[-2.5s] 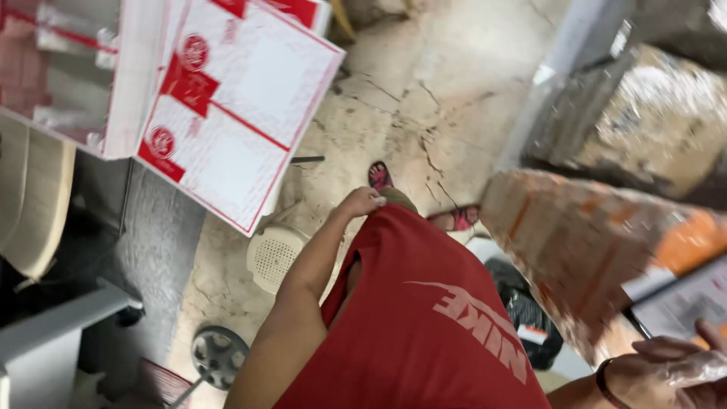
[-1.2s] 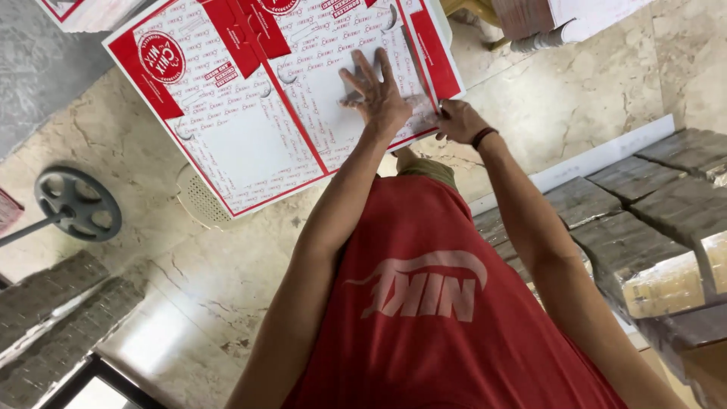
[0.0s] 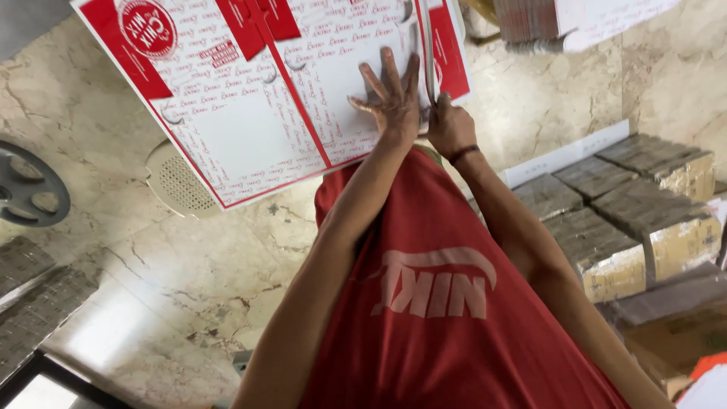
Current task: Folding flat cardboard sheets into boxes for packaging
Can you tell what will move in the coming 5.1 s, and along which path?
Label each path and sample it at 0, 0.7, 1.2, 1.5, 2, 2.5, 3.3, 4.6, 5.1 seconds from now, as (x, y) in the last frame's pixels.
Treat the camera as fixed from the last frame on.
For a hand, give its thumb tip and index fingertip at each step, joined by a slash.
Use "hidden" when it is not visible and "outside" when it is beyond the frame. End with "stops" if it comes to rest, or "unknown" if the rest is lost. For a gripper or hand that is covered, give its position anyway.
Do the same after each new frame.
red-edged die-cut cardboard sheet frame: (278, 62) (277, 71) (290, 81) (292, 83) (300, 79) (291, 71) (296, 83) (291, 60) (285, 63)
white and red Chix Mix box blank: (346, 57) (353, 75) (365, 95) (373, 98) (374, 105) (366, 81) (353, 68) (386, 27) (372, 29)
left hand: (394, 113)/(414, 55) (330, 134)/(363, 98) (366, 151)/(379, 101) (347, 138)/(379, 101) (342, 115)/(382, 97) (351, 122)/(386, 88) (350, 123)/(384, 84) (427, 146)/(430, 133) (378, 186)/(371, 182)
right hand: (432, 111)/(440, 100) (381, 143)/(370, 165) (364, 150)/(360, 165) (365, 151)/(373, 178) (350, 156)/(339, 147) (344, 153)/(336, 148) (342, 167)/(338, 157) (442, 118)/(431, 120) (434, 91)/(431, 100)

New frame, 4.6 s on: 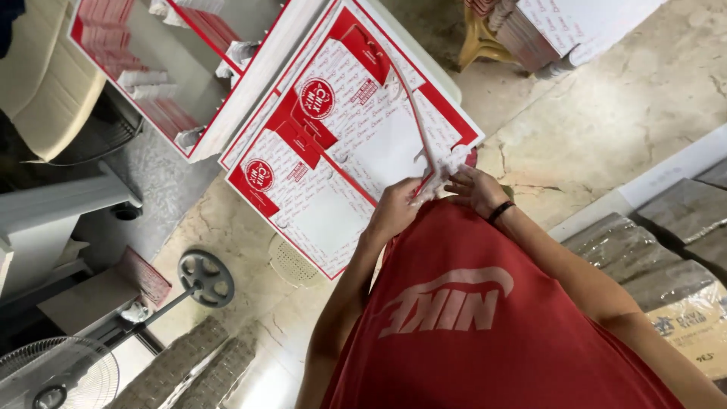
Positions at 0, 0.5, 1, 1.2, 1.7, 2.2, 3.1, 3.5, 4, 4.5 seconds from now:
red-edged die-cut cardboard sheet frame: (332, 157) (319, 161) (337, 165) (337, 164) (333, 168) (333, 168) (349, 161) (348, 172) (356, 175) (360, 175)
white and red Chix Mix box blank: (369, 119) (364, 121) (543, 45) outside outside outside (505, 34) stops
white and red Chix Mix box blank: (301, 202) (301, 202) (301, 202) (301, 202) (301, 202) (301, 202) (304, 199) (313, 204) (318, 208) (322, 205)
left hand: (431, 195)/(433, 183) (383, 237)/(379, 235) (445, 196)/(431, 156) (457, 188)/(445, 151) (434, 294)/(421, 283) (430, 283)/(418, 278) (349, 242)/(334, 230) (359, 217)/(322, 189) (365, 228)/(337, 192) (341, 241)/(349, 207)
right hand: (461, 165)/(459, 169) (444, 146)/(447, 153) (644, 60)/(652, 46) outside outside outside (393, 213)/(390, 213) (379, 228)/(384, 228) (384, 223)/(388, 230) (377, 234)/(384, 243)

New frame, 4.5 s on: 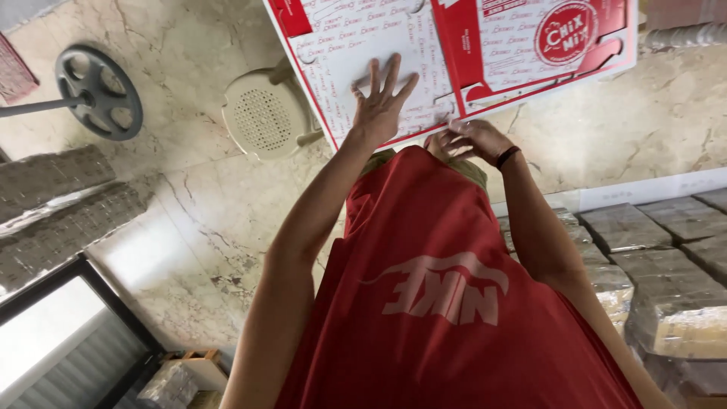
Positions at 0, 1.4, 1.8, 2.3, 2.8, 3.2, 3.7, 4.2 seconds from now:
red-edged die-cut cardboard sheet frame: (443, 34) (427, 75) outside outside outside outside outside outside
white and red Chix Mix box blank: (369, 51) (380, 76) (359, 17) stops
left hand: (378, 111)/(416, 71) (343, 101)/(381, 82) (317, 87)/(292, 42) (318, 86)/(297, 32) (301, 72)/(306, 52) (314, 72)/(287, 23) (296, 53)/(294, 21) (263, 17)/outside
right hand: (447, 121)/(439, 137) (326, 149)/(321, 164) (433, 164)/(446, 157) (611, 33)/(646, 18) (611, 48)/(632, 17) (608, 8)/outside outside outside

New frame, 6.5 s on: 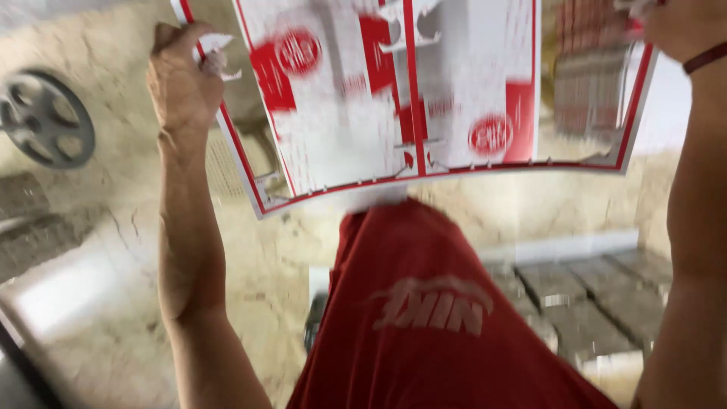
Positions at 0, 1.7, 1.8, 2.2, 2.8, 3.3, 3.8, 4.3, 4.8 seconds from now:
red-edged die-cut cardboard sheet frame: (411, 62) outside stops
white and red Chix Mix box blank: (329, 97) (329, 97) (329, 97) (334, 114) (334, 137) (361, 146) (617, 105) (712, 45) (671, 42)
left hand: (219, 57)/(217, 32) outside outside (300, 181)/(267, 161) (303, 211)/(294, 196) (326, 183)/(314, 167) (537, 148)/(531, 121) (622, 62)/(603, 19) outside

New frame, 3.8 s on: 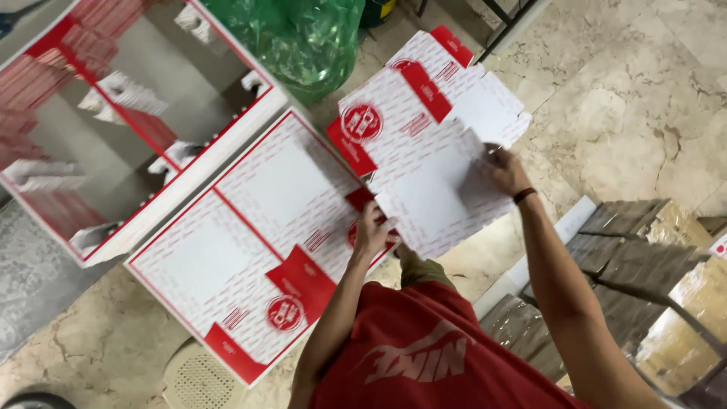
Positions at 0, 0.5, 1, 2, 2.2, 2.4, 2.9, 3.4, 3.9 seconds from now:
white and red Chix Mix box blank: (423, 159) (458, 87) (444, 94) (434, 114) stops
white and red printed two-panel cardboard sheet: (264, 241) (264, 241) (264, 241) (262, 238) (261, 246) (259, 248) (242, 257) (243, 254) (270, 273)
left hand: (397, 217)/(383, 202) (414, 129)/(382, 116) (385, 91)/(374, 86) (229, 330)/(208, 336) (231, 333)/(217, 339) (227, 336)/(214, 344) (220, 340)/(208, 347) (208, 354)/(201, 348) (236, 389)/(224, 378)
right hand: (482, 167)/(481, 149) (521, 84)/(538, 80) (508, 105)/(510, 103) (396, 220)/(401, 214) (397, 225)/(409, 218) (397, 225)/(405, 221) (355, 235)/(383, 222) (378, 220)/(380, 225) (392, 249)/(398, 252)

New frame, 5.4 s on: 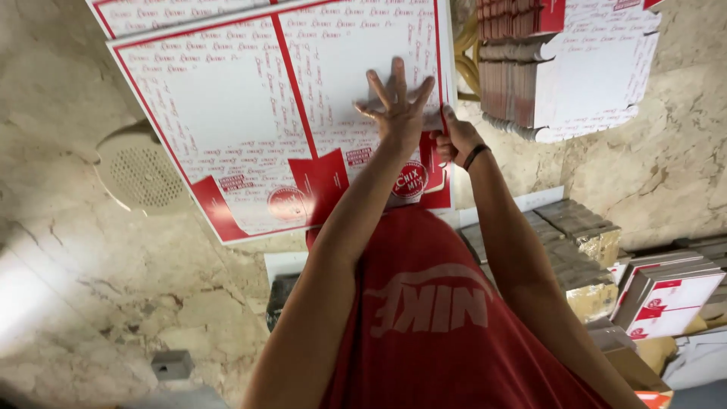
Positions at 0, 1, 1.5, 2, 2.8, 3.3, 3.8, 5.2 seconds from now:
white and red printed two-panel cardboard sheet: (301, 114) (297, 111) (302, 108) (310, 119) (320, 126) (317, 125) (321, 130) (323, 142)
left hand: (392, 115)/(440, 75) (378, 116)/(424, 85) (338, 158)/(374, 121) (351, 142)/(381, 97) (357, 154)/(352, 111) (300, 173)/(314, 138) (307, 177)/(316, 136) (269, 206)/(266, 156)
right hand: (448, 102)/(434, 137) (460, 155)/(471, 149) (377, 192)/(367, 183) (385, 193)/(369, 214) (335, 211)/(333, 215) (334, 209)/(350, 233) (327, 216)/(330, 218) (271, 233)/(270, 235)

